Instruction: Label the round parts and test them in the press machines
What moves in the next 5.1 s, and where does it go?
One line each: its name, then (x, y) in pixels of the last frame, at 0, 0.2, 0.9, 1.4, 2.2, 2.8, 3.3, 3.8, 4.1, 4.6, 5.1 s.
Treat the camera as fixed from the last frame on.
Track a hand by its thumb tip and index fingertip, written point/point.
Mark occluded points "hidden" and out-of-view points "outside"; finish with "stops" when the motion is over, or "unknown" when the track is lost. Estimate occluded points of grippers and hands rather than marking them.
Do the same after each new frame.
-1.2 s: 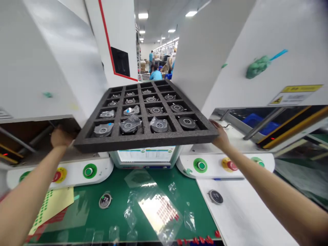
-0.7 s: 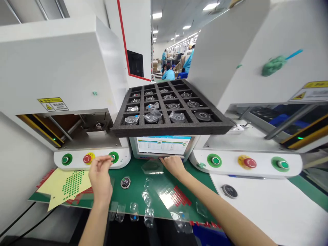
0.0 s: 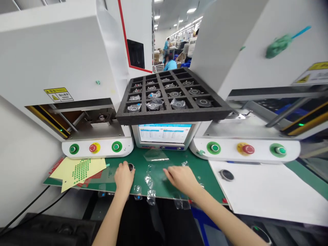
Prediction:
round black and silver watch body: (130, 167) (140, 174) outside outside outside outside outside outside outside (153, 212) (167, 222)
small clear protective film: (202, 190) (202, 190) (202, 190) (202, 190) (202, 190) (202, 190) (202, 190) (202, 190) (202, 190) (202, 190) (205, 178)
left hand: (132, 168)/(129, 165) (140, 173)/(139, 171) outside outside outside outside outside outside outside (157, 221)/(159, 211) (174, 214)/(172, 220)
right hand: (166, 169)/(172, 177) (183, 204)/(181, 208) outside outside outside outside outside outside outside outside (205, 184)/(197, 172)

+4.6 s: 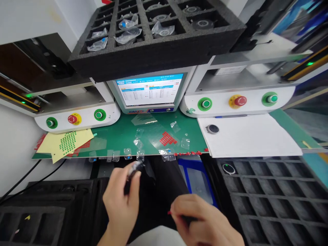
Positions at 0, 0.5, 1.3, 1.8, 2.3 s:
round black and silver watch body: (135, 169) (151, 173) (166, 169) (165, 169) (220, 184)
small clear protective film: (185, 143) (188, 134) (168, 172) (168, 170) hidden
left hand: (137, 175)/(139, 167) (155, 167)/(154, 171) (158, 165)/(173, 169) (165, 167)/(170, 169) (196, 185)/(191, 185)
right hand: (186, 205)/(198, 239) (188, 139)/(182, 129) (175, 171)/(180, 156) (176, 165)/(183, 154) (223, 186)/(243, 174)

